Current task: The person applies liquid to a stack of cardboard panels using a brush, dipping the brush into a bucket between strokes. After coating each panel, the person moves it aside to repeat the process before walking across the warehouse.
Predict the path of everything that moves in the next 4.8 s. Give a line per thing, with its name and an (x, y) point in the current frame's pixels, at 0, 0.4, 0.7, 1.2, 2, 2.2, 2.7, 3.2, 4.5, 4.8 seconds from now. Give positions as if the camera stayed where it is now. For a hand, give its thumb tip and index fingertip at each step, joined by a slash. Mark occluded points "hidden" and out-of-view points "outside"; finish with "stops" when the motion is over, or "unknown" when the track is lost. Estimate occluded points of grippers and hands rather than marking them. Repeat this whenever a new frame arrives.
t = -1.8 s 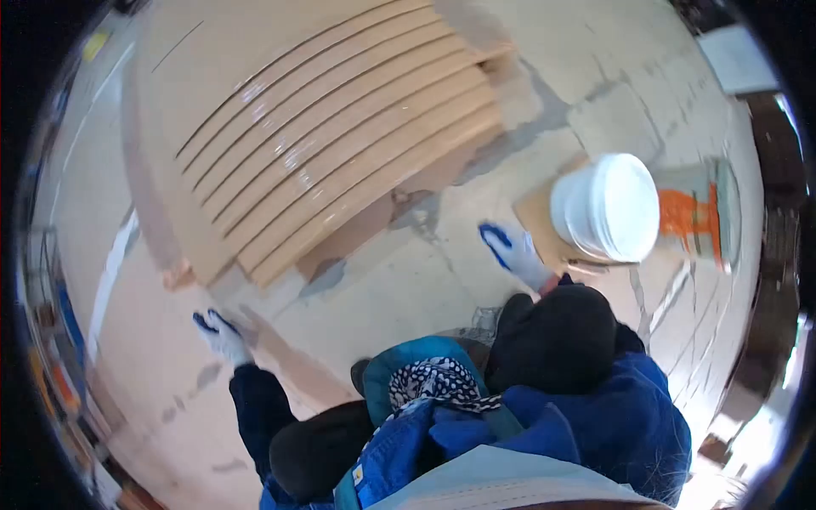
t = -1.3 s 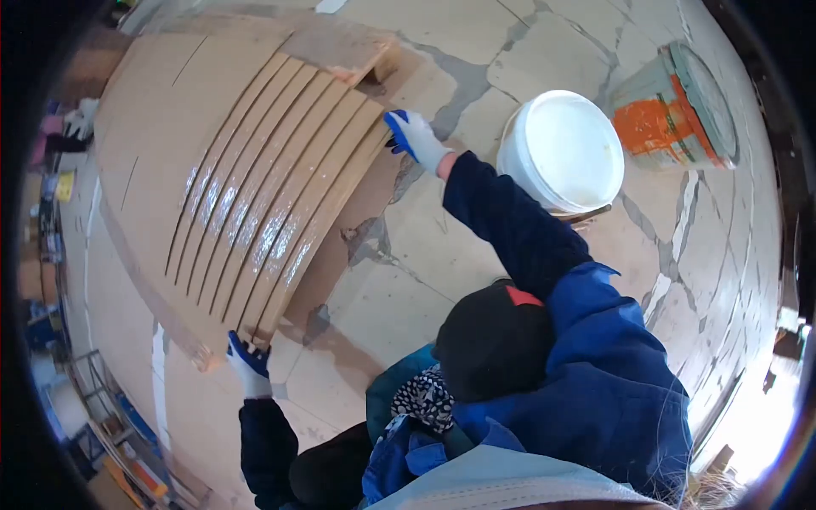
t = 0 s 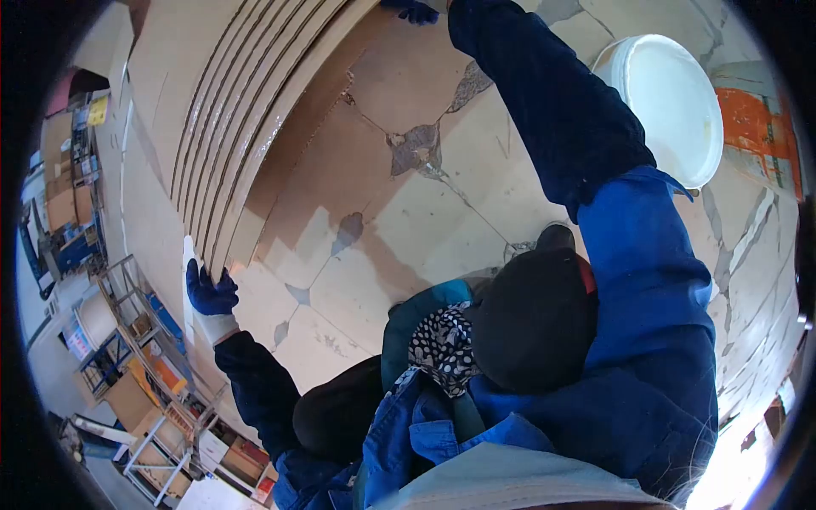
stack of glue-coated cardboard panels: (232, 96) (229, 113) (235, 128) (242, 133) (310, 97) (310, 96) (305, 98) hidden (313, 99) (311, 94)
narrow cardboard strip: hidden hidden hidden hidden (414, 143) (476, 9) (378, 0) hidden hidden hidden
left hand: (189, 265)/(208, 259) (195, 269)/(201, 259) (192, 264)/(211, 257) (198, 258)/(215, 250) (239, 245)/(249, 235) (250, 239)/(262, 230) (254, 237)/(271, 227) unknown
right hand: outside/(387, 6) (383, 4)/outside (354, 70)/(369, 69) (336, 69)/(312, 71) (407, 127)/(412, 109) outside (358, 23)/(346, 11) unknown

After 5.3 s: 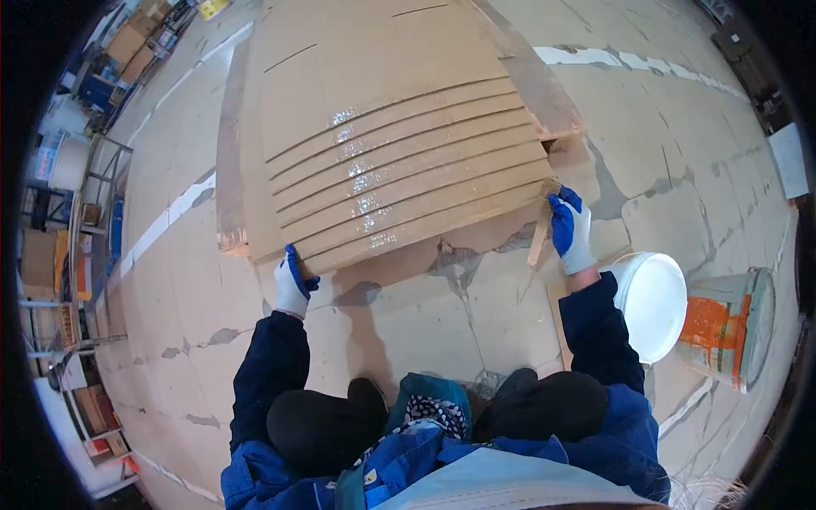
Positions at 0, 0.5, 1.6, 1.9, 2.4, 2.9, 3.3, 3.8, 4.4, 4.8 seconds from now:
narrow cardboard strip: (542, 226) (523, 205) (531, 326) (544, 293) (566, 267) (566, 267) (566, 267) (566, 267) hidden hidden
left hand: (288, 241)/(301, 253) (274, 213)/(285, 220) (283, 397)/(284, 383) (292, 395)/(290, 381) (295, 394)/(294, 377) (302, 402)/(304, 368) (325, 465)/(332, 423) (349, 507)/(342, 481) unknown
right hand: (551, 197)/(550, 189) (537, 181)/(534, 174) (542, 302)/(543, 301) (564, 270)/(566, 270) (519, 361)/(517, 379) (497, 349)/(495, 369) (517, 348)/(515, 372) (466, 336)/(461, 364) (688, 399)/(679, 417) (733, 288)/(707, 328)

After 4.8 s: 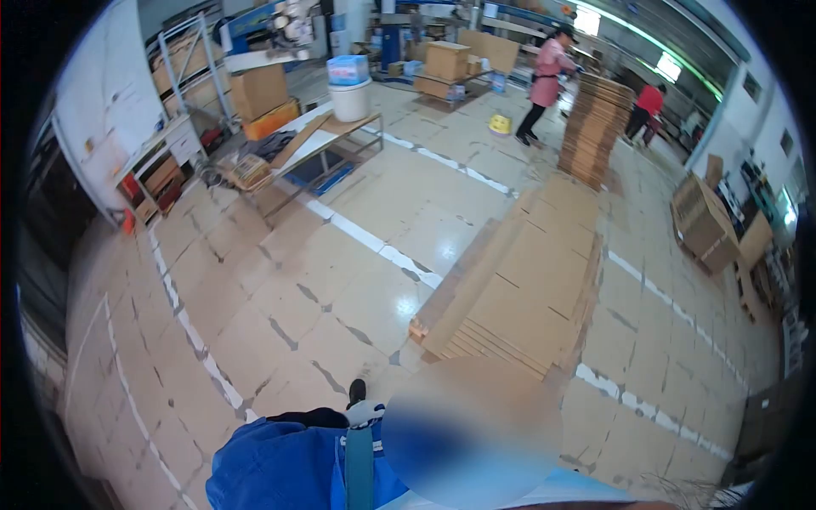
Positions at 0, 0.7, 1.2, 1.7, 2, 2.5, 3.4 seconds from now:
left hand: (387, 413)/(381, 418) (328, 323)/(331, 321) (351, 223)/(354, 222) (392, 163)/(394, 172) (387, 132)/(391, 139) (387, 120)/(388, 126) (322, 130)/(312, 129)
right hand: (512, 443)/(506, 448) (410, 358)/(414, 358) (408, 211)/(408, 214) (401, 159)/(395, 163) (461, 254)/(463, 255) (453, 209)/(454, 209) (433, 133)/(431, 136)

